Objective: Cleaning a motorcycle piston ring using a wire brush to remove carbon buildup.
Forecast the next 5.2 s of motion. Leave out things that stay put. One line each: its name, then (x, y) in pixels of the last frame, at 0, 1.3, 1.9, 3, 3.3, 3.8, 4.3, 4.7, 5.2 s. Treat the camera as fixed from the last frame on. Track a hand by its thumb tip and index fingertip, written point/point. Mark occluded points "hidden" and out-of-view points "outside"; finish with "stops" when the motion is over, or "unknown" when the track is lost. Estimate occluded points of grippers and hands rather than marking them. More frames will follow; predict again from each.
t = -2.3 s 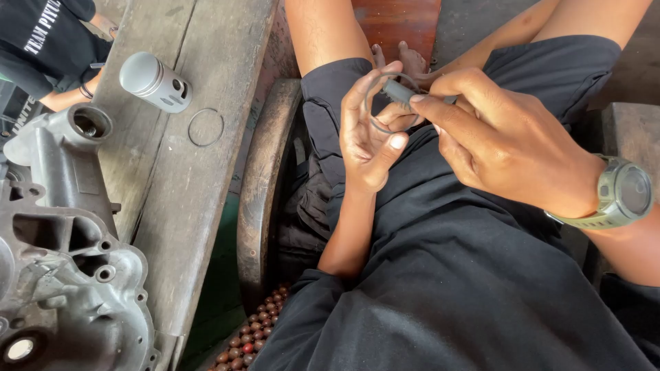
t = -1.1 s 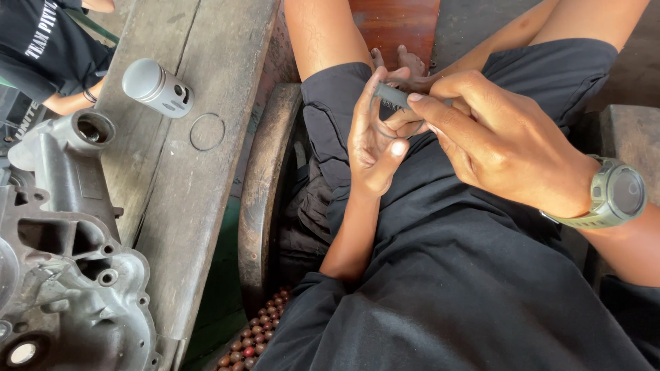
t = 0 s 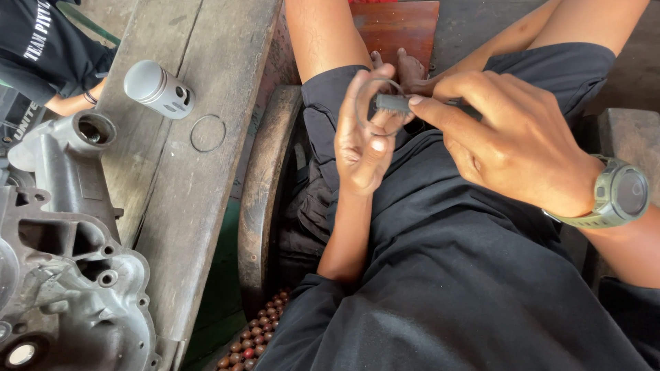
thin metal piston ring: (381, 106) (399, 113) (400, 117) stops
small dark gray wire brush: (462, 107) (466, 99) (465, 105) (461, 109) (466, 106) (461, 108) (455, 118) (451, 120) (462, 110)
left hand: (382, 136)/(363, 74) (400, 145)/(380, 85) (386, 144)/(386, 93) (388, 142)/(388, 78) (387, 143)/(391, 80) (387, 147)/(387, 87) (393, 145)/(390, 86) (395, 149)/(387, 79) (397, 149)/(387, 86)
right hand: (456, 107)/(419, 101) (456, 97)/(426, 98) (449, 103)/(422, 107) (440, 111)/(414, 112) (452, 100)/(420, 105) (441, 105)/(418, 110) (434, 122)/(412, 123) (434, 125)/(415, 129) (443, 111)/(418, 115)

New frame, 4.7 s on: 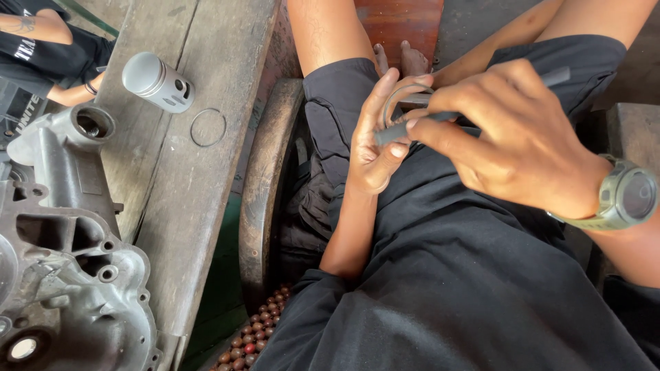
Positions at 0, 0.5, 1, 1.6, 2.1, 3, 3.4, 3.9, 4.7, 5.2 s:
small dark gray wire brush: (457, 115) (469, 105) (466, 107) (456, 116) (475, 98) (475, 87) (472, 96) stops
left hand: (399, 145)/(391, 73) (401, 145)/(392, 80) (404, 149)/(396, 86) (410, 148)/(394, 75) (411, 142)/(391, 76) (395, 139)/(397, 75) (403, 141)/(400, 76) (406, 143)/(403, 80) (406, 147)/(399, 79) (407, 147)/(398, 74)
right hand: (439, 120)/(420, 124) (449, 106)/(423, 110) (446, 107)/(425, 111) (437, 122)/(417, 124) (459, 100)/(426, 106) (458, 90)/(433, 94) (460, 94)/(428, 102) (461, 99)/(430, 107) (467, 94)/(434, 98) (453, 105)/(429, 101)

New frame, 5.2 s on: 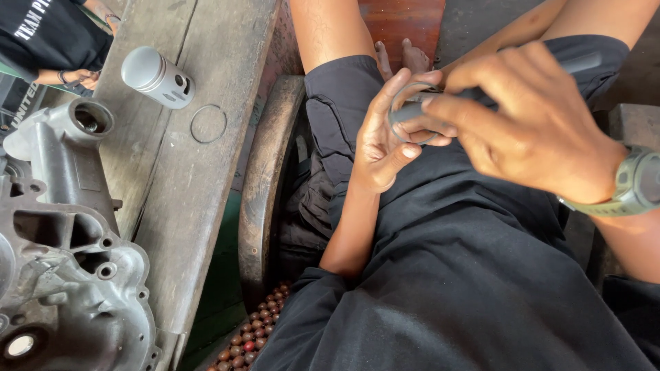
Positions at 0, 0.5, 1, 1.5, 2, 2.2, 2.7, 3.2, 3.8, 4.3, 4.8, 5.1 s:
small dark gray wire brush: (475, 95) (480, 91) (477, 94) (478, 90) (481, 85) (468, 104) (484, 83) (464, 108) (467, 109) (483, 88) (463, 118) (464, 115)
right hand: (459, 104)/(434, 100) (466, 94)/(439, 95) (465, 102)/(438, 98) (458, 98)/(437, 95) (474, 89)/(438, 91) (451, 112)/(428, 112) (479, 84)/(443, 86) (446, 115)/(422, 118) (457, 111)/(426, 115) (474, 86)/(444, 87) (450, 119)/(419, 119) (452, 115)/(422, 119)

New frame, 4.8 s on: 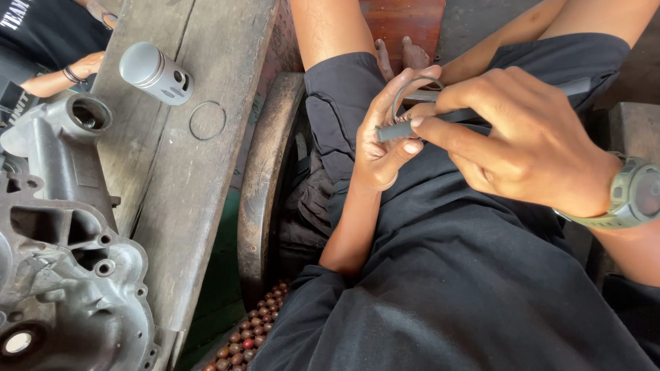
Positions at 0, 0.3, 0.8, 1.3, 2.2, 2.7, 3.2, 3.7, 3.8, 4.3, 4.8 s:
small dark gray wire brush: (464, 115) (465, 113) (484, 87) (469, 104) (480, 93) (473, 102) (486, 88) (472, 105) (484, 91) (478, 99) (481, 97)
left hand: (416, 140)/(407, 72) (418, 140)/(411, 71) (412, 142)/(402, 73) (390, 131)/(406, 70) (404, 135)/(407, 74) (408, 132)/(398, 68) (389, 125)/(398, 64) (397, 131)/(401, 65) (400, 131)/(405, 68) (403, 133)/(408, 66) (406, 135)/(412, 70)
right hand: (451, 116)/(419, 117) (453, 112)/(423, 116) (477, 84)/(442, 87) (450, 105)/(429, 111) (468, 89)/(435, 89) (458, 102)/(429, 103) (471, 82)/(438, 82) (457, 105)/(428, 106) (474, 85)/(437, 83) (461, 101)/(427, 94) (466, 93)/(429, 95)

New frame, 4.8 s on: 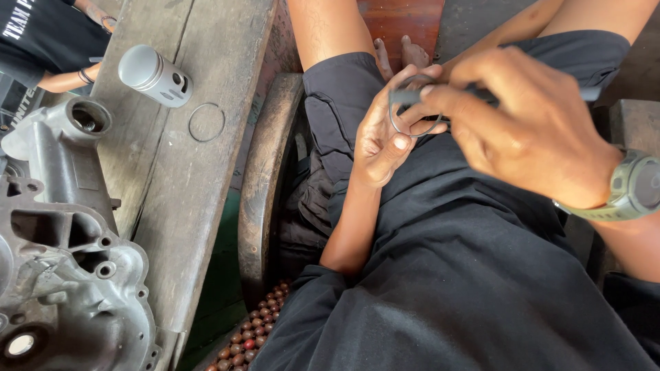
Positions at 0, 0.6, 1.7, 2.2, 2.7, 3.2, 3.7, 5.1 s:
small dark gray wire brush: (478, 96) (470, 105) (487, 84) (473, 98) (481, 90) (474, 101) (481, 89) (474, 101)
left hand: (405, 135)/(410, 70) (403, 134)/(406, 67) (411, 138)/(404, 74) (416, 139)/(411, 75) (417, 139)/(406, 77) (421, 139)/(404, 82) (412, 139)/(404, 82) (401, 136)/(405, 70)
right hand: (464, 92)/(426, 95) (452, 105)/(424, 103) (469, 80)/(442, 83) (451, 97)/(428, 100) (467, 84)/(437, 90) (450, 102)/(428, 99) (463, 85)/(436, 90) (453, 99)/(428, 100)

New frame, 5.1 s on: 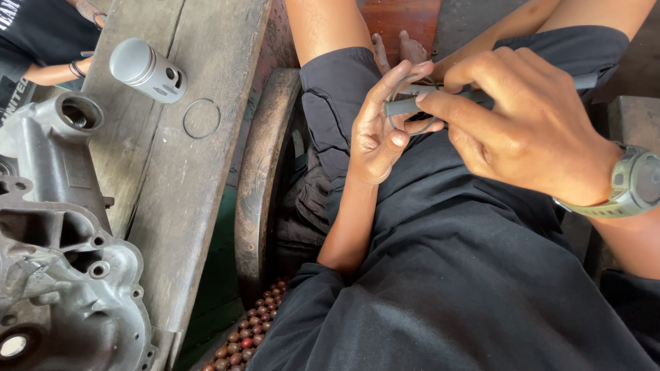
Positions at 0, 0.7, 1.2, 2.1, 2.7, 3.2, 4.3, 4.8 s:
small dark gray wire brush: (474, 97) (480, 90) (476, 96) (484, 90) (486, 88) (488, 88) (488, 87) (473, 103)
right hand: (453, 95)/(428, 96) (461, 86)/(430, 89) (453, 96)/(427, 94) (466, 92)/(439, 82) (459, 92)/(442, 81) (461, 93)/(441, 81) (461, 91)/(441, 81) (452, 103)/(428, 97)

